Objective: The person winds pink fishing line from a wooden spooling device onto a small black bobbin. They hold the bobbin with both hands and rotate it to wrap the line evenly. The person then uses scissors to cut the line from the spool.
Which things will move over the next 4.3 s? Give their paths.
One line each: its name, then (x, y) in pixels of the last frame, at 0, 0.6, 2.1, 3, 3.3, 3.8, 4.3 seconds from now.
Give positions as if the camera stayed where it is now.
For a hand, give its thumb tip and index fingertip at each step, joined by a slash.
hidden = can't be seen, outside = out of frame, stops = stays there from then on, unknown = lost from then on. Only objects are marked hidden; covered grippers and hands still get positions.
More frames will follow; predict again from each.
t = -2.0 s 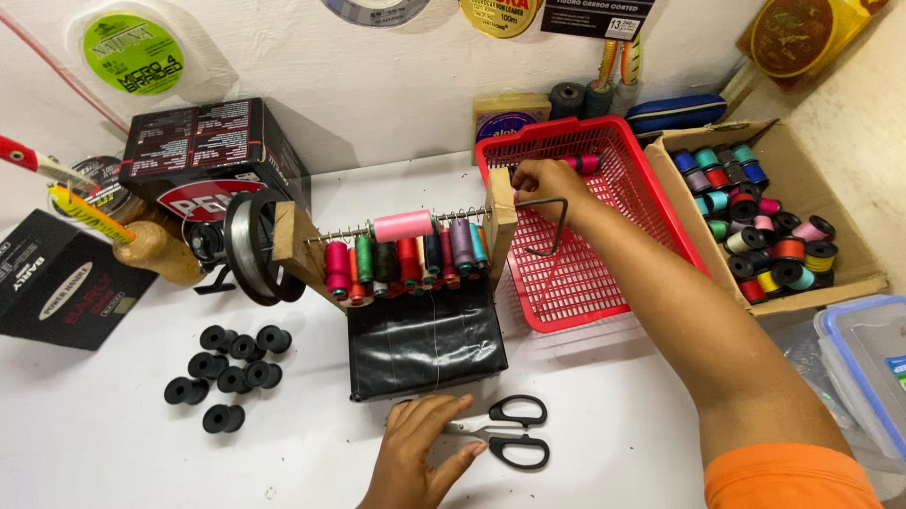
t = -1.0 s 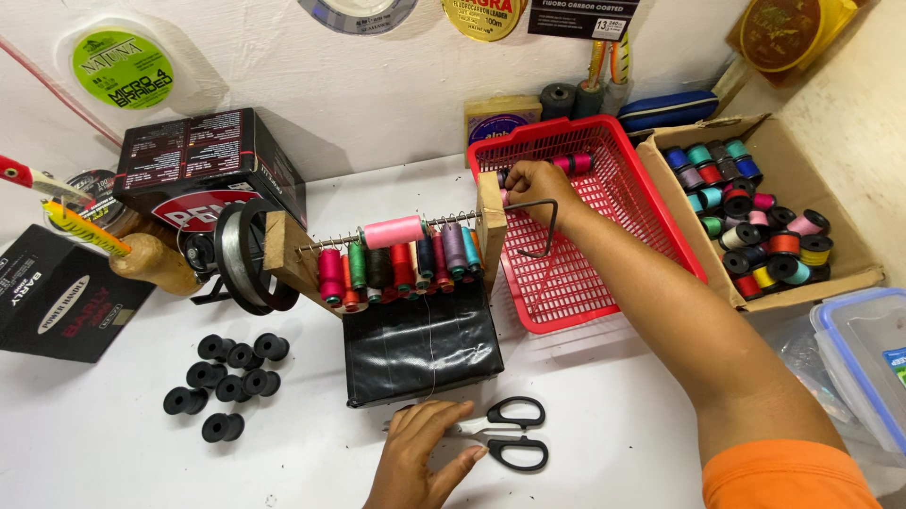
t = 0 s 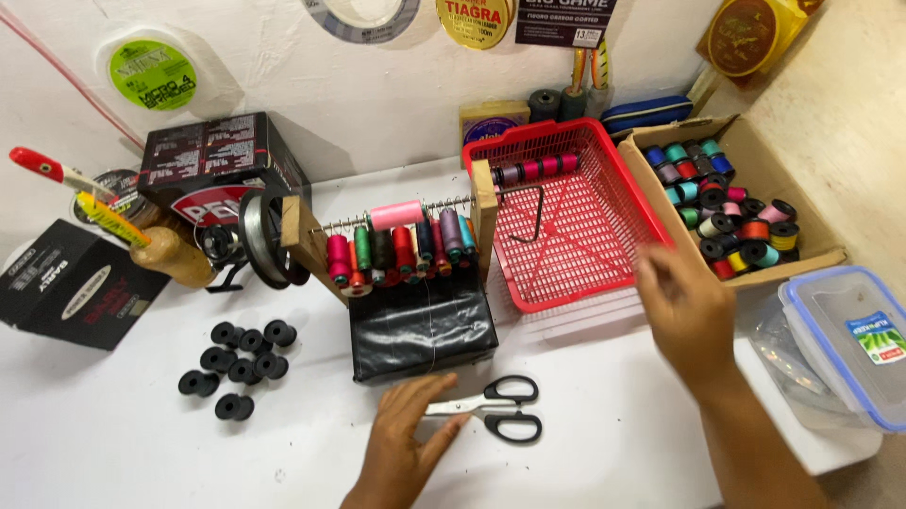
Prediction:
left hand: (464, 418)/(455, 379) (423, 503)/(416, 472) (411, 502)/(416, 476) (349, 426)/(368, 427) (337, 412)/(356, 415) (300, 410)/(326, 413) (329, 417)/(354, 427)
right hand: (643, 268)/(640, 250) (589, 440)/(590, 427) (592, 443)/(589, 441) (529, 412)/(525, 406) (538, 400)/(533, 394) (534, 358)/(527, 358) (529, 355)/(526, 359)

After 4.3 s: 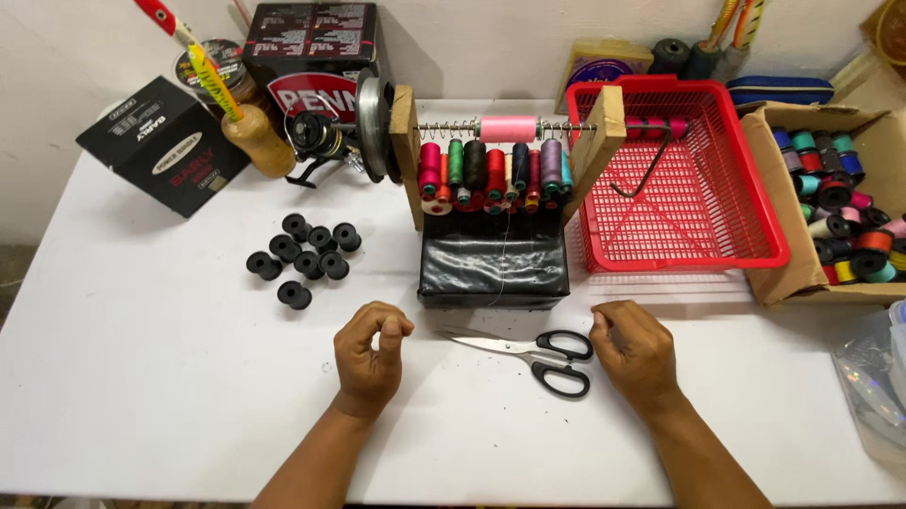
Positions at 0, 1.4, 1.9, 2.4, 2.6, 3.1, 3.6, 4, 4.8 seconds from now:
small black bobbin: (334, 264) (334, 264) (342, 255) (459, 227) (474, 252) (513, 306) (517, 309) (516, 314) (602, 260)
left hand: (393, 316)/(411, 334) (341, 271)/(321, 249) (359, 265)/(338, 245) (465, 250)/(443, 213) (476, 276)/(456, 233) (517, 321)/(510, 286) (508, 322)/(511, 301) (506, 318)/(514, 306) (473, 296)/(473, 288)
right hand: (596, 312)/(591, 315) (566, 282)/(559, 283) outside unknown

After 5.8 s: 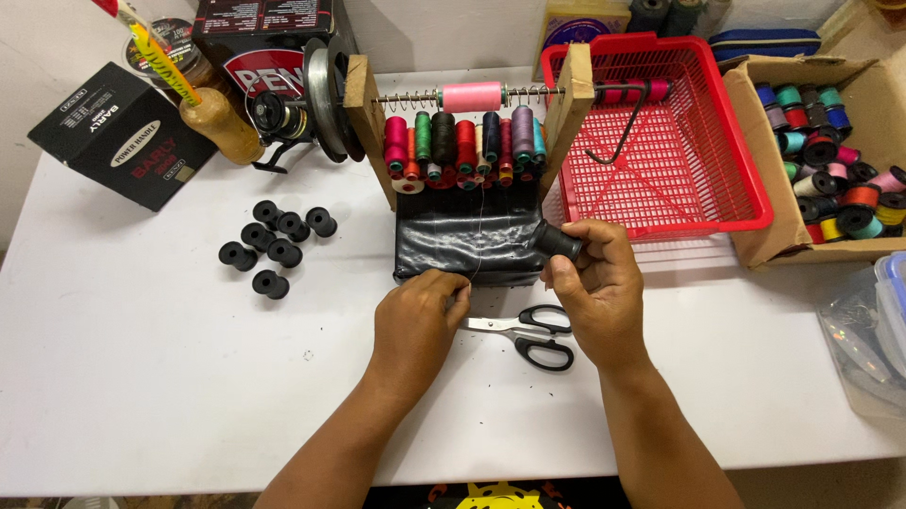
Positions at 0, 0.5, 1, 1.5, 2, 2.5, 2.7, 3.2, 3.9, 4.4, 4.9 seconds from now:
small black bobbin: (558, 242) (494, 272) (481, 284) (478, 287) (476, 286) (478, 286) (474, 286) (486, 280) (484, 291) (500, 294) (520, 265)
thin pink line strand: (478, 240) (474, 239) (475, 244) (477, 243) (476, 240) (476, 239) (475, 237) (484, 232) (488, 236) (488, 204) (482, 244)
left hand: (463, 290)/(464, 287) (461, 291)/(466, 289) (469, 299)/(470, 302) (472, 305)/(472, 306) (469, 305)/(465, 310) (467, 303)/(464, 305) (467, 304)/(464, 307) (465, 301)/(464, 296) (473, 236)/(495, 204) (497, 262)/(510, 225) (507, 317)/(510, 295)
right hand: (559, 261)/(568, 234) (503, 290)/(505, 258) (486, 304)/(485, 258) (486, 303)/(471, 269) (477, 307)/(468, 284) (478, 308)/(476, 276) (475, 307)/(470, 282) (486, 298)/(484, 277) (482, 305)/(485, 288) (497, 313)/(506, 294) (525, 279)/(530, 258)

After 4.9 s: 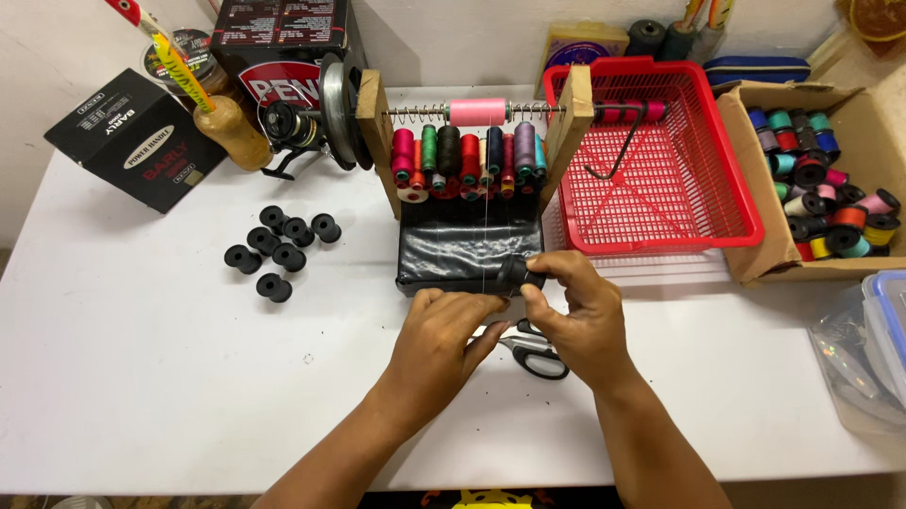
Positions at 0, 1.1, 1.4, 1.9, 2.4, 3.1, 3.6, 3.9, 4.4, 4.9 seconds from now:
small black bobbin: (521, 273) (496, 298) (485, 307) (482, 306) (486, 309) (519, 294) (504, 286) (494, 313) (486, 319) (486, 315)
thin pink line strand: (484, 252) (475, 221) (475, 223) (472, 222) (478, 227) (472, 252) (456, 263) (457, 239) stops
left hand: (506, 324)/(510, 302) (495, 279)/(490, 277) (492, 278)/(490, 285) (494, 280)/(485, 287) (496, 272)/(489, 282) (502, 326)/(506, 317) (494, 349)/(492, 343) (485, 296)/(490, 290) (492, 281)/(499, 287) (488, 289)/(492, 304)
right hand: (525, 287)/(531, 267) (492, 309)/(490, 288) (488, 317)/(481, 295) (485, 318)/(476, 299) (487, 323)/(485, 301) (533, 309)/(535, 284) (510, 305)/(510, 282) (487, 327)/(485, 302) (492, 331)/(487, 308) (495, 333)/(494, 307)

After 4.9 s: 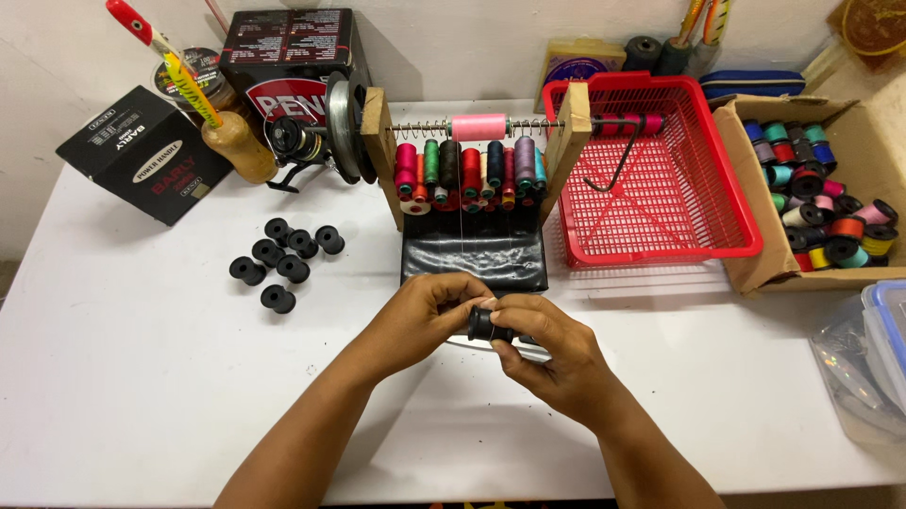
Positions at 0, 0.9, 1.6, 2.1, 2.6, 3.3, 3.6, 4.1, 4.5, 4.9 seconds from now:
small black bobbin: (488, 327) (507, 302) (480, 337) (479, 340) (487, 335) (505, 290) (496, 291) (477, 300) (503, 347) (514, 374)
thin pink line strand: (462, 245) (460, 274) (458, 243) (462, 243) (472, 244) (472, 254) (471, 253) (471, 248) (490, 262) (502, 268)
left hand: (490, 301)/(494, 316) (484, 372)/(479, 368) (478, 293)/(481, 289) (481, 297)/(480, 299) (487, 295)/(489, 307) (489, 317)/(499, 318) (482, 315)/(497, 311) (479, 309)/(486, 307) (509, 360)/(505, 352) (522, 382)/(513, 380)
right hand: (497, 344)/(496, 319) (510, 319)/(512, 297) (484, 350)/(477, 326) (487, 356)/(485, 334) (499, 353)/(500, 327) (517, 304)/(523, 285) (500, 307)/(506, 285) (481, 326)/(489, 309) (519, 388)/(488, 323) (522, 415)/(499, 354)

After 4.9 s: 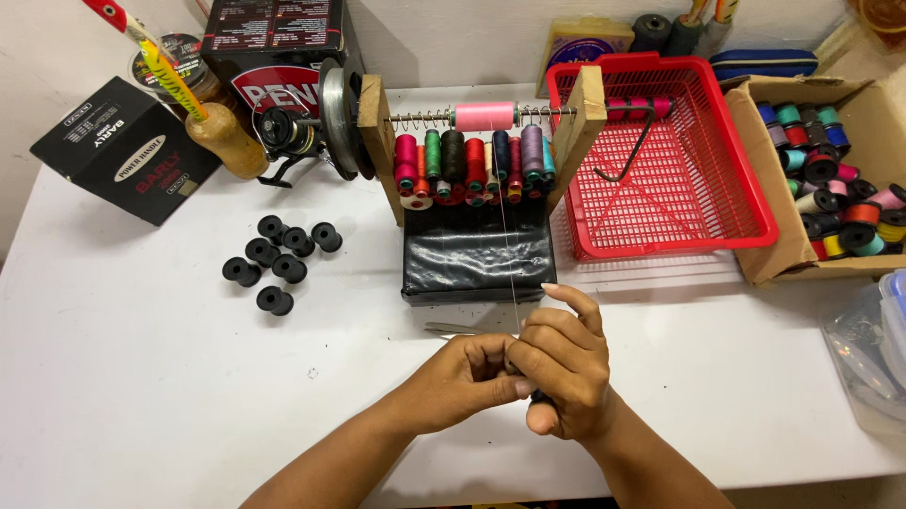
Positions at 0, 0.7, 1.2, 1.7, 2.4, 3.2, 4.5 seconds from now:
small black bobbin: (527, 379) (532, 346) (511, 329) (493, 302) (530, 272) (478, 333) (527, 285)
thin pink line strand: (510, 266) (514, 265) (492, 256) (483, 247) (478, 261) (445, 244) (474, 256)
left hand: (533, 386)/(524, 383) (535, 391)/(518, 395) (513, 345)/(515, 327) (500, 325)/(496, 295) (500, 331)/(506, 327) (456, 297)/(459, 293) (489, 334)/(492, 328)
right hand: (541, 428)/(510, 358) (535, 380)/(524, 388) (536, 393)/(505, 305) (506, 325)/(510, 286) (544, 290)/(545, 257) (490, 341)/(480, 311) (542, 299)/(535, 270)

